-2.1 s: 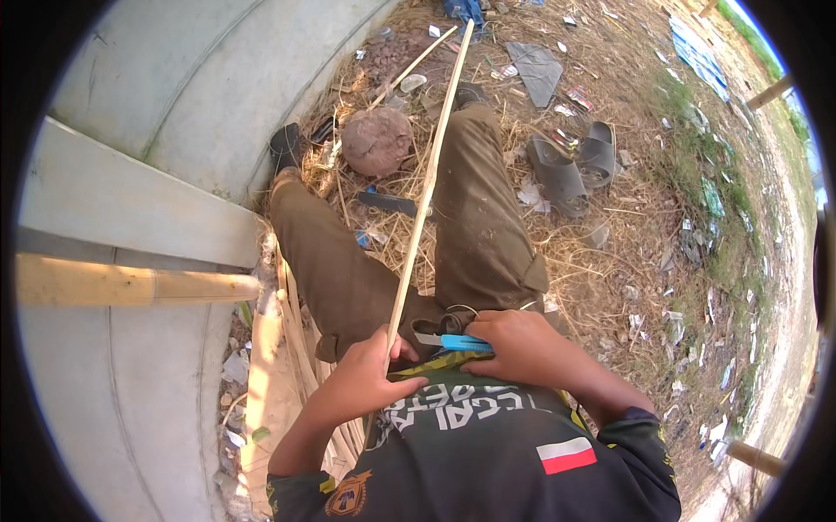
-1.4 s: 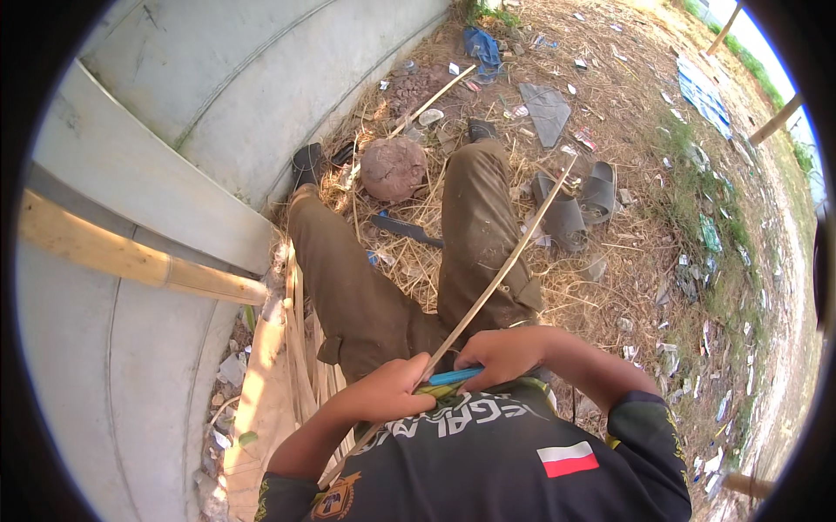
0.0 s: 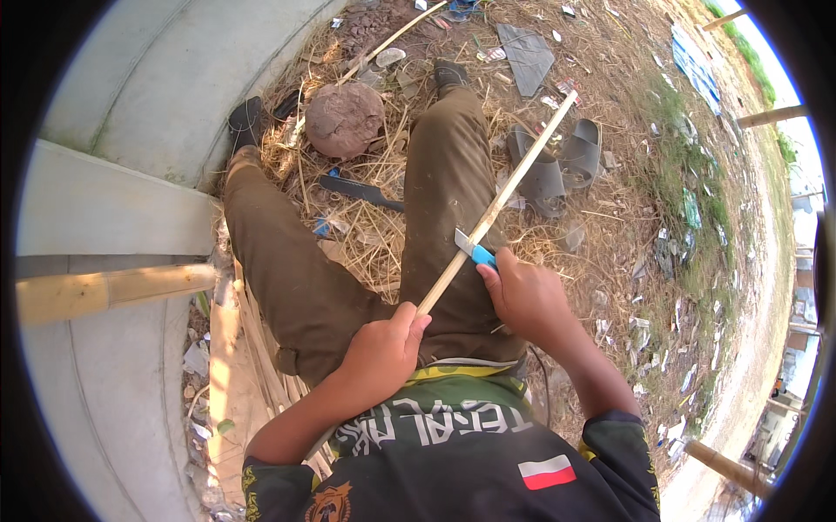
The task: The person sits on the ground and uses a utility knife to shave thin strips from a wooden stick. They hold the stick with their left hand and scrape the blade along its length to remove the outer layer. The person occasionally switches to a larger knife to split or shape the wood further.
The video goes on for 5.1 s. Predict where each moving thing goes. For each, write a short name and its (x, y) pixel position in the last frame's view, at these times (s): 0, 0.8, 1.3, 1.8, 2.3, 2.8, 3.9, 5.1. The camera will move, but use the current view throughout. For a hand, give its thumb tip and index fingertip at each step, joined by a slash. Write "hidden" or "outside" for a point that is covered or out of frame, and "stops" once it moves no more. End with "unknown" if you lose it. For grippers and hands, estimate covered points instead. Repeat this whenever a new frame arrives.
long pale bamboo stick: (456, 264) (442, 245) (442, 232) (440, 232) (435, 238) (425, 244) (426, 249) (431, 261)
blue utility knife: (482, 256) (482, 220) (481, 213) (483, 223) (496, 214) (466, 202) (469, 207) (474, 222)
left hand: (427, 321)/(407, 330) (412, 304)/(396, 315) (415, 296)/(398, 305) (414, 293)/(397, 303) (413, 297)/(396, 307) (398, 312)/(387, 325) (402, 315)/(389, 326) (403, 323)/(389, 332)
right hand: (484, 267)/(506, 274) (489, 220)/(503, 257) (482, 227)/(511, 231) (484, 232)/(499, 244) (502, 214)/(495, 237) (474, 204)/(485, 226) (472, 216)/(486, 231) (476, 229)/(489, 241)

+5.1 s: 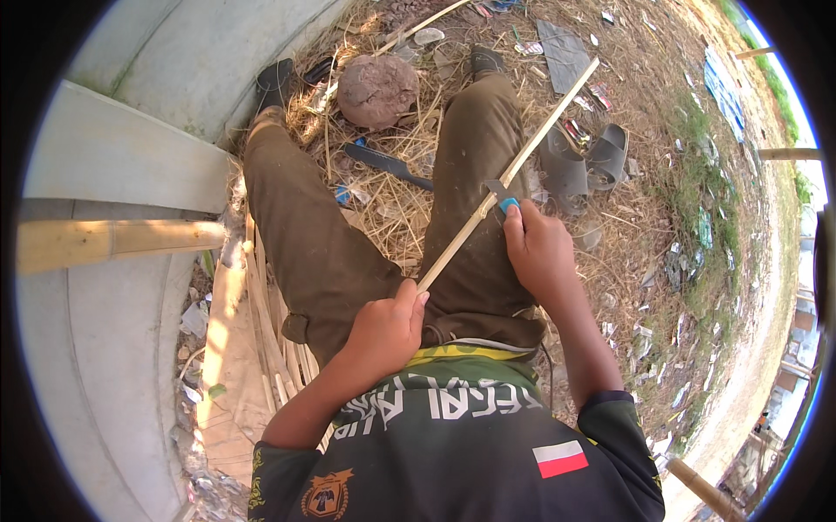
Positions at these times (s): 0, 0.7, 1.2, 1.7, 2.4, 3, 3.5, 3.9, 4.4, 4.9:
long pale bamboo stick: (461, 238) (464, 230) (458, 222) (459, 213) (478, 183) (476, 187) (481, 188) (476, 205) (437, 237) (472, 223)
blue utility knife: (508, 205) (503, 228) (526, 204) (593, 204) (510, 177) (528, 166) (529, 144) (501, 197) (682, 138) (497, 220)
left hand: (425, 297)/(409, 306) (427, 295)/(412, 303) (422, 290)/(405, 300) (420, 288)/(403, 290) (475, 207)/(455, 210) (466, 214)/(452, 215) (455, 229)/(454, 219) (451, 239)/(449, 226) (412, 281)/(406, 274) (460, 242)/(449, 243)
right hand: (510, 211)/(519, 226) (510, 226)/(523, 239) (516, 210)/(538, 220) (592, 204)/(595, 215) (505, 188)/(532, 192) (534, 172)/(546, 181) (532, 156)/(554, 166) (503, 204)/(528, 208) (676, 135)/(670, 157) (495, 232)/(521, 236)

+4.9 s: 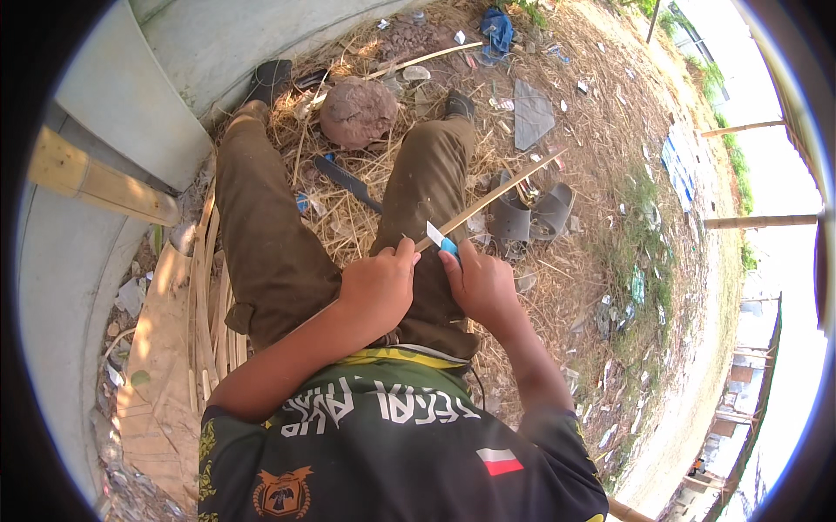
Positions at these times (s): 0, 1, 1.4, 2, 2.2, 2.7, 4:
blue utility knife: (447, 245) (454, 244) (447, 243) (490, 202) (446, 239) (558, 164) (490, 212)
left hand: (412, 260)/(401, 260) (411, 264)/(397, 271) (406, 264)/(398, 265) (402, 267)/(392, 267) (400, 269)/(391, 267) (391, 278)/(383, 279) (394, 279)/(380, 281)
right hand: (443, 256)/(465, 264) (444, 256)/(468, 264) (441, 253)/(468, 258) (480, 215)/(492, 229) (451, 241)/(471, 249) (560, 167)/(565, 185) (498, 211)/(509, 226)

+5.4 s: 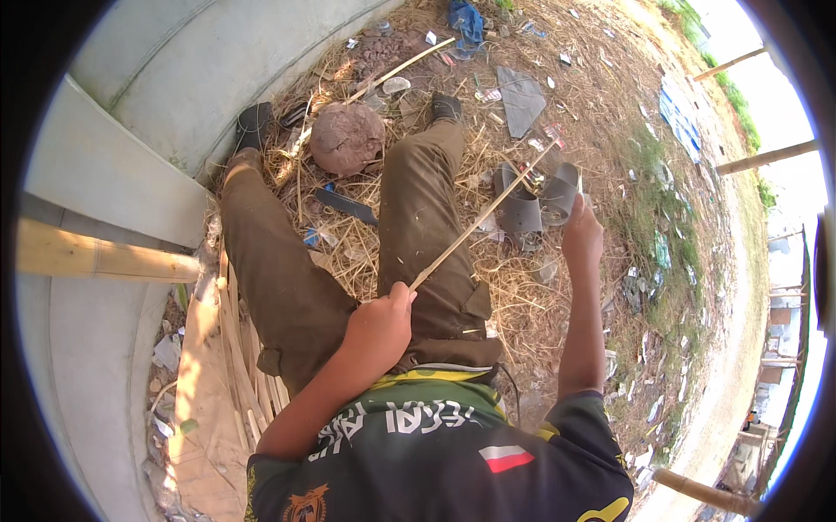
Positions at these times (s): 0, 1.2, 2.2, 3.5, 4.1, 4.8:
long pale bamboo stick: (428, 270) (432, 274) (436, 276) (447, 271) (439, 276) (437, 282)
blue utility knife: (580, 193) (521, 226) (476, 256) (582, 186) (479, 252) (477, 258)
right hand: (571, 198)/(569, 224) (526, 230)/(534, 246) (476, 264)/(498, 268) (577, 192)/(577, 212) (480, 255)/(505, 263) (481, 261)/(498, 273)

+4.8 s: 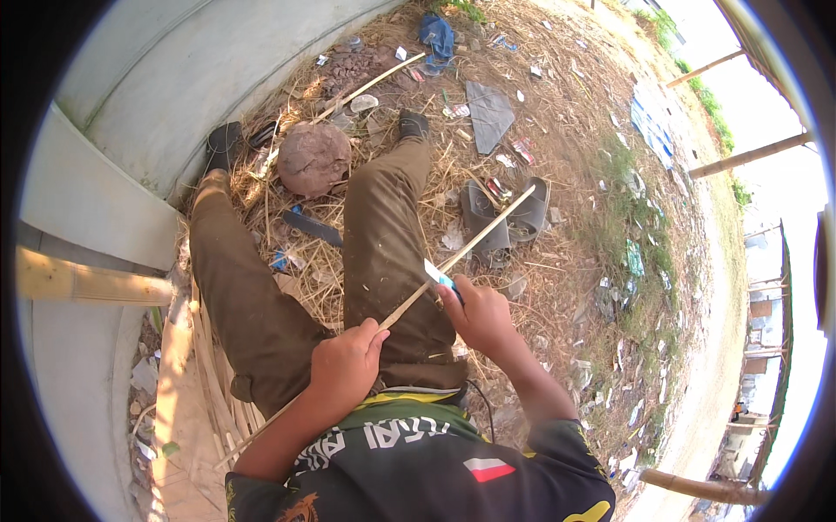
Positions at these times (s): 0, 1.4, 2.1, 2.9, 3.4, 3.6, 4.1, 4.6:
long pale bamboo stick: (404, 307) (401, 304) (386, 320) (388, 324) (383, 329) (379, 333) (376, 334) (371, 342)
blue utility knife: (444, 281) (418, 302) (425, 301) (425, 306) (420, 306) (426, 293) (418, 314) (417, 301)
left hand: (384, 335)/(369, 341) (394, 323)/(385, 324) (376, 338)/(368, 339) (363, 355)/(365, 340) (372, 349)/(365, 345) (368, 353)/(361, 349) (367, 352)/(359, 353) (359, 364)/(352, 363)
right hand: (448, 284)/(466, 294) (414, 312)/(443, 317) (422, 310)/(444, 318) (427, 309)/(447, 322) (418, 311)/(437, 324) (424, 298)/(437, 315) (415, 322)/(437, 331) (410, 312)/(430, 324)

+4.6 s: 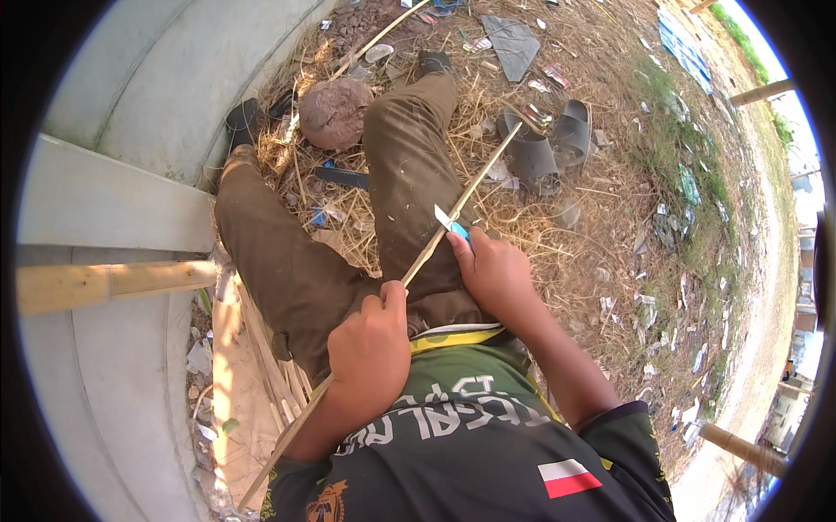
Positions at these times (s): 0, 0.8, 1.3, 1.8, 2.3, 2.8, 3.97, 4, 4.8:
long pale bamboo stick: (408, 278) (421, 254) (417, 259) (389, 308) (339, 349) (367, 297) (401, 280) (402, 278) (403, 291)
blue utility knife: (457, 230) (451, 239) (448, 238) (455, 231) (499, 201) (477, 233) (568, 225) (555, 226) (559, 171)
left hand: (397, 303)/(389, 303) (413, 271)/(401, 279) (407, 283)/(397, 294) (368, 342)/(357, 356) (276, 418)/(266, 432) (345, 334)/(338, 336) (353, 338)/(342, 360) (353, 335)/(343, 357) (366, 333)/(350, 351)
right hand: (451, 242)/(475, 254) (447, 250)/(474, 259) (439, 246)/(472, 257) (447, 241)/(473, 253) (510, 212)/(518, 233) (482, 241)/(504, 255) (568, 225)/(559, 255) (558, 224)/(551, 254) (563, 173)/(566, 196)

